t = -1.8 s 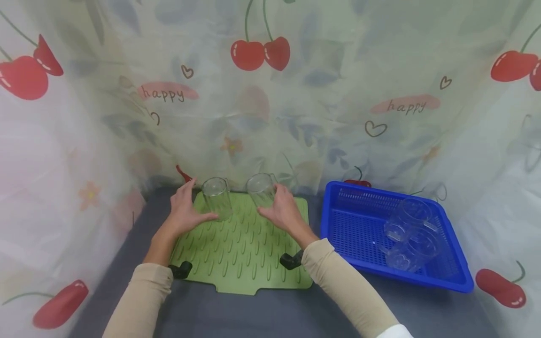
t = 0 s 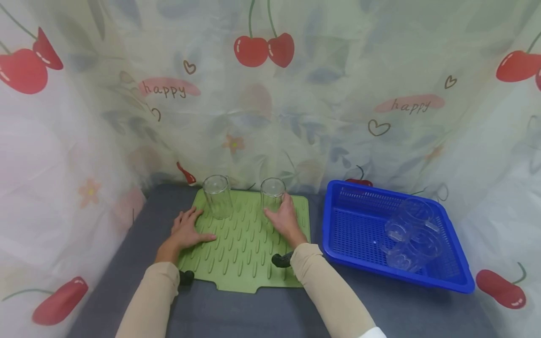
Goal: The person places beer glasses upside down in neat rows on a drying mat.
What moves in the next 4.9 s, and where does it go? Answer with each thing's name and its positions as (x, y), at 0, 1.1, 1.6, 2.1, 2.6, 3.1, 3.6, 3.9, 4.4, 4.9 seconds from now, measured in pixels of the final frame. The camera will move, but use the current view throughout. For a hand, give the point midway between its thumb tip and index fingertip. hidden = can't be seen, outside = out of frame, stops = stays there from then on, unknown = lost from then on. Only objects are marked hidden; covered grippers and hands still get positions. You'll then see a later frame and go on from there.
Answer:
right hand: (273, 198) (276, 193) (275, 190) (279, 182) unknown

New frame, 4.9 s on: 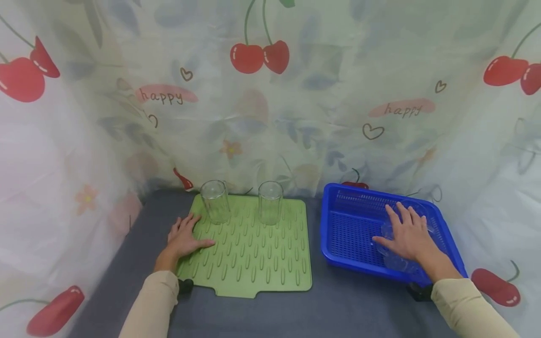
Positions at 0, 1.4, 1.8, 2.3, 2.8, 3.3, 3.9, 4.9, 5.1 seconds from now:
clear beer glass: (405, 257) (411, 256) (410, 253) (401, 235) (384, 214) (364, 204) (341, 201) (294, 211) (282, 212)
right hand: (375, 220) (392, 239) (392, 239) (388, 220) (380, 203) (370, 192) (347, 192) (304, 201) (293, 203)

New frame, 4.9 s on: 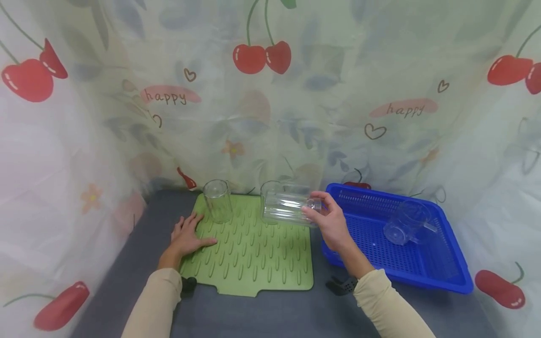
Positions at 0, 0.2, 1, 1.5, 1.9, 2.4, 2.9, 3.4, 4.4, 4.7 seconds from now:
clear beer glass: (292, 207) (281, 210) (256, 219) (242, 227) (237, 230) (229, 231) (227, 232) (227, 233) (221, 235) (220, 235)
left hand: (212, 224) (212, 224) (212, 223) (208, 219) (201, 212) (204, 205) (217, 216) (218, 222) (223, 220) (212, 211)
right hand: (305, 201) (295, 203) (268, 211) (255, 216) (248, 219) (241, 221) (241, 220) (242, 222) (226, 235) (227, 235)

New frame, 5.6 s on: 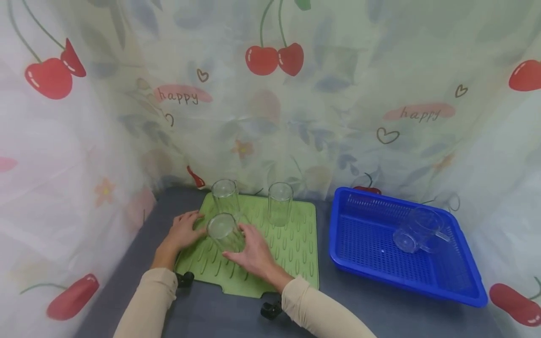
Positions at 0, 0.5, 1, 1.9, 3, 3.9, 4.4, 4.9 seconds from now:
clear beer glass: (227, 235) (220, 234) (217, 234) stops
right hand: (231, 235) (222, 234) (220, 232) (221, 233) (237, 226) (277, 211) (311, 199) (343, 195)

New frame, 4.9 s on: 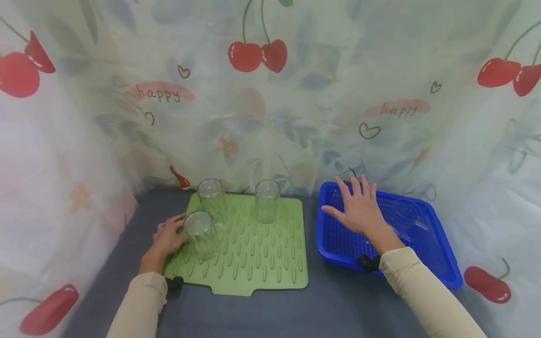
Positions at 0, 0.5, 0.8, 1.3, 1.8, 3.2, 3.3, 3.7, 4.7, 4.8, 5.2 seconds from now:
clear beer glass: (401, 219) (401, 219) (401, 219) (401, 219) (401, 219) (395, 219) (393, 216) (388, 206) (366, 189) (362, 188) (348, 190)
right hand: (329, 191) (357, 190) (369, 192) (384, 198) (387, 204) (389, 204) (387, 203) (382, 199) (368, 180) (366, 179) (354, 181)

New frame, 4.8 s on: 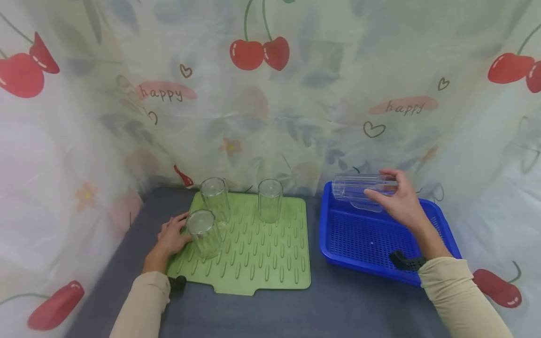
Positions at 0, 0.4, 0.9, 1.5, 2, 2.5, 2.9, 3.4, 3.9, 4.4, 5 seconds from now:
clear beer glass: (363, 189) (348, 190) (329, 194) (307, 203) (288, 209) (271, 215) (266, 221) (263, 221) (262, 217) (261, 217) (257, 220)
left hand: (198, 225) (198, 224) (197, 224) (198, 225) (198, 225) (195, 220) (185, 197) (209, 185) (240, 202) (246, 208) (245, 208)
right hand: (370, 179) (358, 181) (341, 185) (320, 192) (302, 199) (284, 206) (279, 210) (277, 210) (276, 207) (277, 207) (270, 215)

